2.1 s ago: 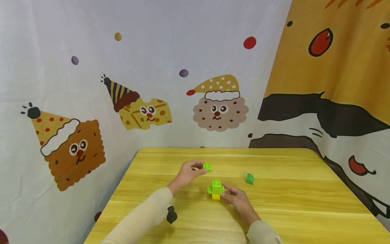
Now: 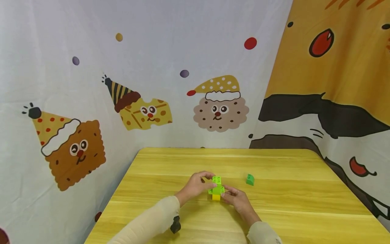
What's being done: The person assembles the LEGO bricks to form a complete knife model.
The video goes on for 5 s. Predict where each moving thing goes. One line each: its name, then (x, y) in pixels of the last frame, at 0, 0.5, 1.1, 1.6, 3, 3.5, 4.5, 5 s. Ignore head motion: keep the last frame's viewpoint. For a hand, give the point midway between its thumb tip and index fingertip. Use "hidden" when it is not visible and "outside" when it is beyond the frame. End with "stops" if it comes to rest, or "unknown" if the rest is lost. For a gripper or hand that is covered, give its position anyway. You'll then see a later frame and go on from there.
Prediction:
left hand: (217, 181) (218, 181) (218, 181) (218, 182) (211, 188) (212, 191) stops
right hand: (224, 191) (223, 191) (223, 191) (223, 191) (223, 191) (223, 191) (244, 180) (255, 175)

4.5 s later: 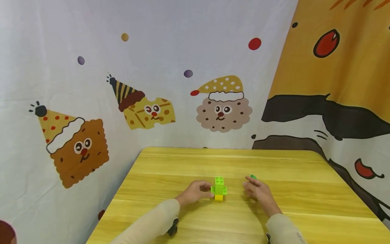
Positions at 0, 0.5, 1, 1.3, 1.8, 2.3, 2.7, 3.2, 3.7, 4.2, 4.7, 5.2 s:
dark green sloped brick: (253, 178) (252, 180) (252, 180) (253, 179) (252, 179) (244, 174) (232, 169) (222, 170) (219, 174) stops
right hand: (247, 180) (258, 176) (257, 177) (256, 179) (255, 180) (246, 174) (234, 170) (224, 171) (221, 175) (220, 178) stops

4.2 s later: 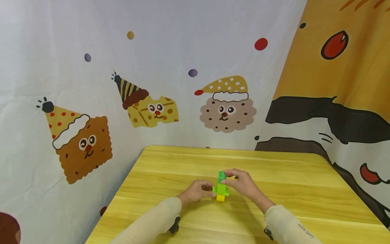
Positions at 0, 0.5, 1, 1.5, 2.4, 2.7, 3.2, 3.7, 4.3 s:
left hand: (217, 192) (217, 192) (217, 193) (217, 192) (217, 192) (218, 192) (217, 191) (217, 191) (217, 181)

